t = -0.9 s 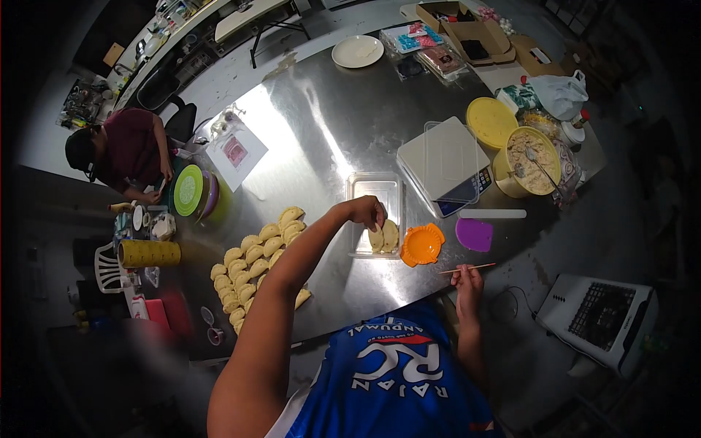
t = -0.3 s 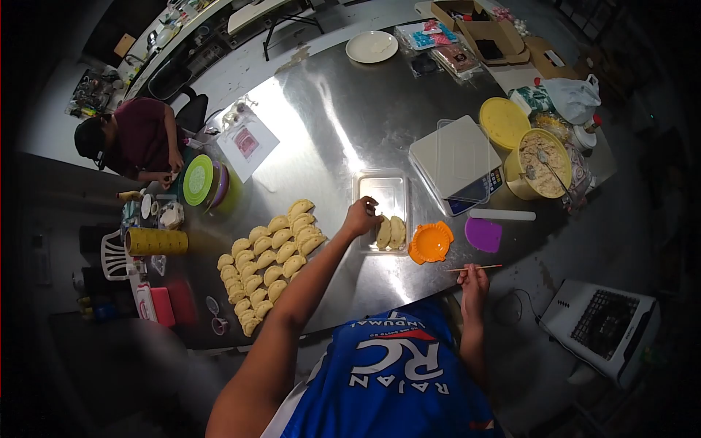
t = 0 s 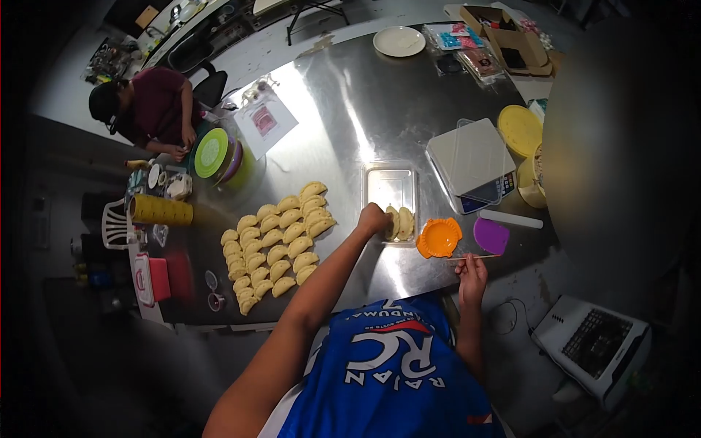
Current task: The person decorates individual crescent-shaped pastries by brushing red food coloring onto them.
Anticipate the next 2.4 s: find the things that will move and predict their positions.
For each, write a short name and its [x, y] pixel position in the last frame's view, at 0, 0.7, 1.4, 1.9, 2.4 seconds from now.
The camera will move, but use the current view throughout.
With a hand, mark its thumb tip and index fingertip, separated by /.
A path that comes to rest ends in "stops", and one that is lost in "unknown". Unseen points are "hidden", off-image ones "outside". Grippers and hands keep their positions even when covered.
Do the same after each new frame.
thin wooden stick with red tip: [471, 257] [473, 258] [474, 258] [474, 258] [461, 239]
left hand: [391, 215]/[381, 218] [395, 217]/[385, 216] [394, 218]/[381, 217] [386, 210]/[375, 208] [295, 270]/[287, 263]
right hand: [470, 256]/[464, 258] [472, 255]/[465, 258] [471, 256]/[465, 258] [472, 255]/[466, 258] [456, 238]/[449, 241]

